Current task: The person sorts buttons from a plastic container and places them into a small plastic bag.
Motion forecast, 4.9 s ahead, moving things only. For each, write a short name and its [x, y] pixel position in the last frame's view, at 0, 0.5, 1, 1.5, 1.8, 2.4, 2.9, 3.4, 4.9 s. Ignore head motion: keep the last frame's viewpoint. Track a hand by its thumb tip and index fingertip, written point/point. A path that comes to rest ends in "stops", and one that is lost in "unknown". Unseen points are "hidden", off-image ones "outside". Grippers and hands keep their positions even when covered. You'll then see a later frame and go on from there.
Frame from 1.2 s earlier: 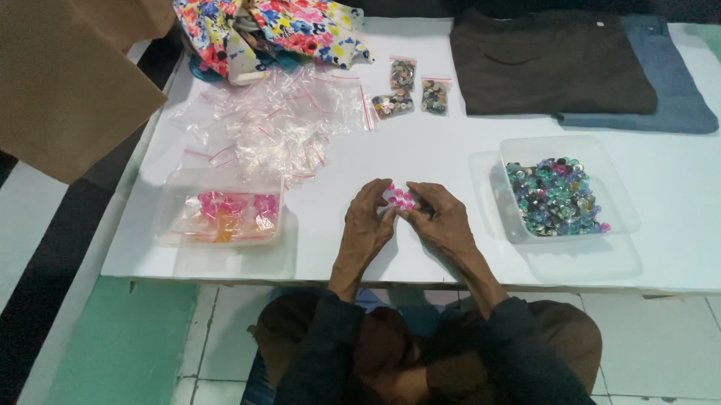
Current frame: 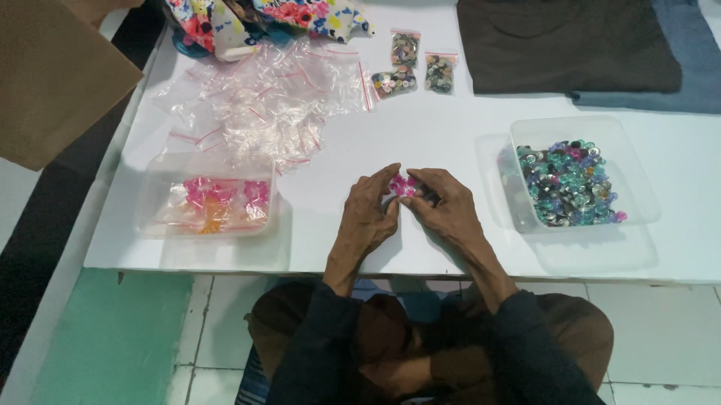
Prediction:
left hand: [395, 201]/[400, 165] [394, 202]/[400, 168] [393, 197]/[400, 167] [512, 184]/[523, 171] [536, 167]/[553, 163] [541, 163]/[558, 152] [554, 177]/[562, 162] [554, 168]/[558, 161] [403, 204]/[402, 191]
right hand: [406, 199]/[411, 170] [410, 194]/[411, 172] [419, 186]/[431, 162] [584, 161]/[574, 152] [554, 155]/[550, 154] [596, 150]/[574, 148] [583, 171]/[565, 167] [558, 168]/[550, 165] [411, 211]/[409, 191]

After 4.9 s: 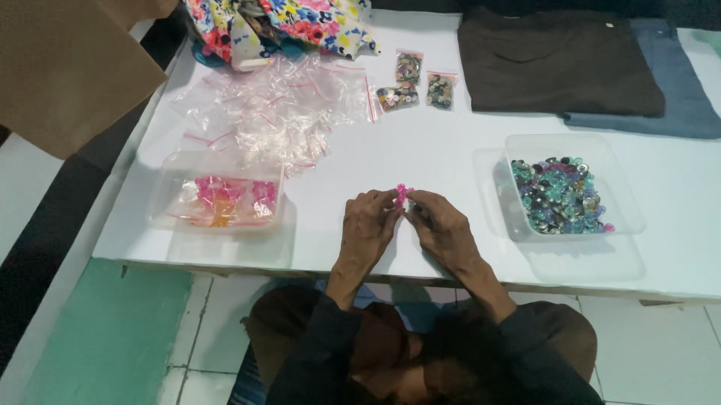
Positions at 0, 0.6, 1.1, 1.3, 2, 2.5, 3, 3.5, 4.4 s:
left hand: [401, 208]/[401, 196] [400, 212]/[401, 200] [459, 190]/[465, 181] [518, 184]/[534, 174] [513, 186]/[528, 176] [533, 179]/[544, 169] [540, 175]/[544, 163] [405, 212]/[402, 205] [399, 209]/[408, 191]
right hand: [409, 215]/[407, 196] [413, 211]/[413, 206] [459, 201]/[457, 194] [543, 180]/[542, 171] [543, 182]/[542, 173] [558, 173]/[551, 158] [553, 167]/[551, 155] [413, 218]/[421, 192] [404, 207]/[402, 188]

